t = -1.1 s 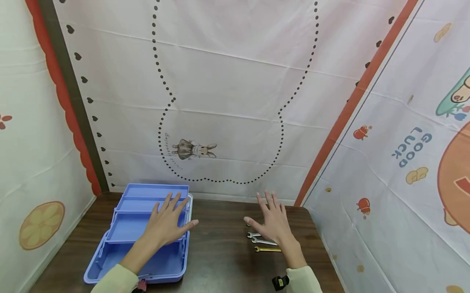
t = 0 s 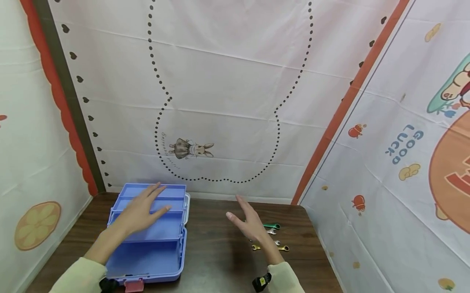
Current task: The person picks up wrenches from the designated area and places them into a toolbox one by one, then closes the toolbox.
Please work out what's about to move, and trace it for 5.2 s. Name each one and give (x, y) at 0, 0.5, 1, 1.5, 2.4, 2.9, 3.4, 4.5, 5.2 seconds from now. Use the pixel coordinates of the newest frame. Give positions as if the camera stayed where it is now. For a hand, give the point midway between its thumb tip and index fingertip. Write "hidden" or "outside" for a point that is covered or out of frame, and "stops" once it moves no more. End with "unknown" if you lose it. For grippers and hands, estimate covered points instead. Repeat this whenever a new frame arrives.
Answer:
blue plastic toolbox: (145, 235) (145, 235) (145, 235) (145, 235) (143, 236) (142, 235) (153, 233) (206, 229) (206, 231)
left hand: (164, 197) (120, 195) (99, 209) (95, 226) (99, 236) (99, 236) (113, 230) (169, 226) (170, 228)
right hand: (230, 206) (211, 206) (197, 214) (187, 224) (180, 232) (177, 236) (189, 232) (237, 230) (238, 232)

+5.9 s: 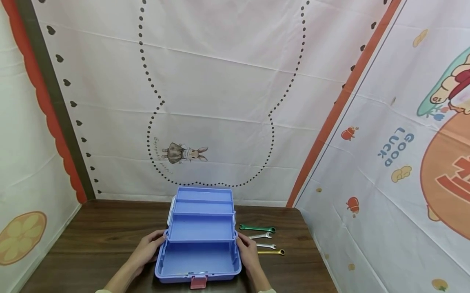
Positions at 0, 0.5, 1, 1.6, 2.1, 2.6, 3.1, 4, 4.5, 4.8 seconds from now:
gold wrench: (268, 252) (268, 252) (268, 252) (268, 252) (268, 252) (268, 252) (268, 252) (268, 252) (255, 253) (254, 252)
right hand: (233, 237) (233, 236) (232, 236) (232, 237) (231, 238) (232, 237) (236, 241) (255, 249) stops

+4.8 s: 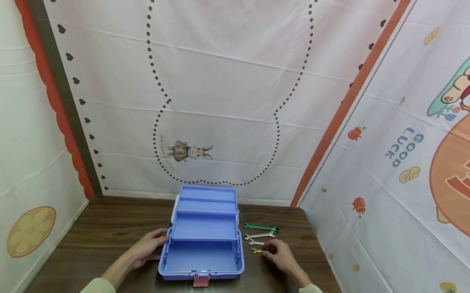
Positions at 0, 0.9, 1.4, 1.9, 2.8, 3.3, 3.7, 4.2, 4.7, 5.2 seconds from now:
gold wrench: (260, 251) (267, 254) (267, 254) (268, 254) (265, 253) (265, 251) (266, 251) (259, 246) (248, 240) (234, 236)
right hand: (260, 252) (258, 256) (259, 256) (259, 257) (258, 255) (260, 252) (260, 252) (254, 243) (242, 236) (227, 231)

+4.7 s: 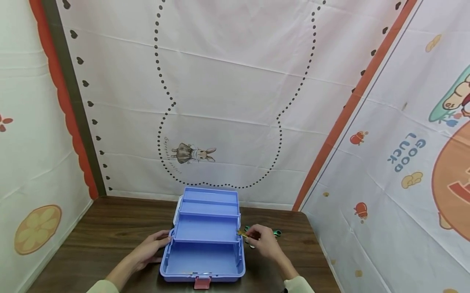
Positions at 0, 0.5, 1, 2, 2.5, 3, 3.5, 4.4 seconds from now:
gold wrench: (249, 237) (235, 231) (220, 228) (204, 231) (204, 233) (202, 237) stops
right hand: (243, 239) (228, 233) (214, 231) (197, 235) stops

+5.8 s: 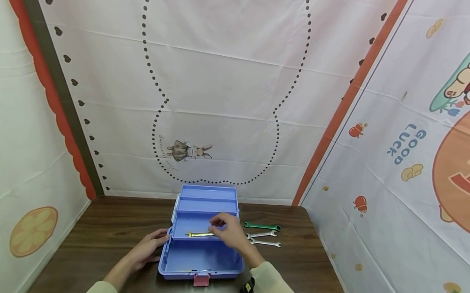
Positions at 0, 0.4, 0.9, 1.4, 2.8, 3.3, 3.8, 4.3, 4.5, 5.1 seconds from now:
right hand: (207, 227) (231, 227) (250, 229) (261, 231) (260, 241) (259, 243) stops

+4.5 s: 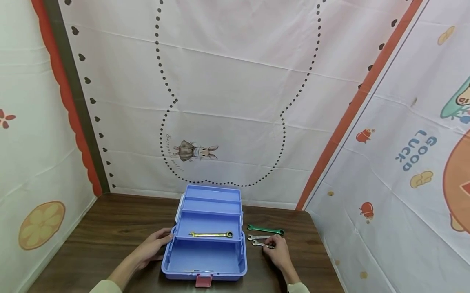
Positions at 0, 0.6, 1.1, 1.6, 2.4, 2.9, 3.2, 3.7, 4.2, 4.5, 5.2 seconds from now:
silver open-end wrench: (265, 245) (265, 246) (266, 246) (265, 246) (265, 245) (265, 244) (266, 242) (265, 240) (261, 230) (252, 225) (232, 223)
right hand: (262, 248) (262, 249) (262, 249) (262, 249) (262, 249) (262, 248) (264, 247) (263, 244) (259, 233) (251, 228) (229, 226)

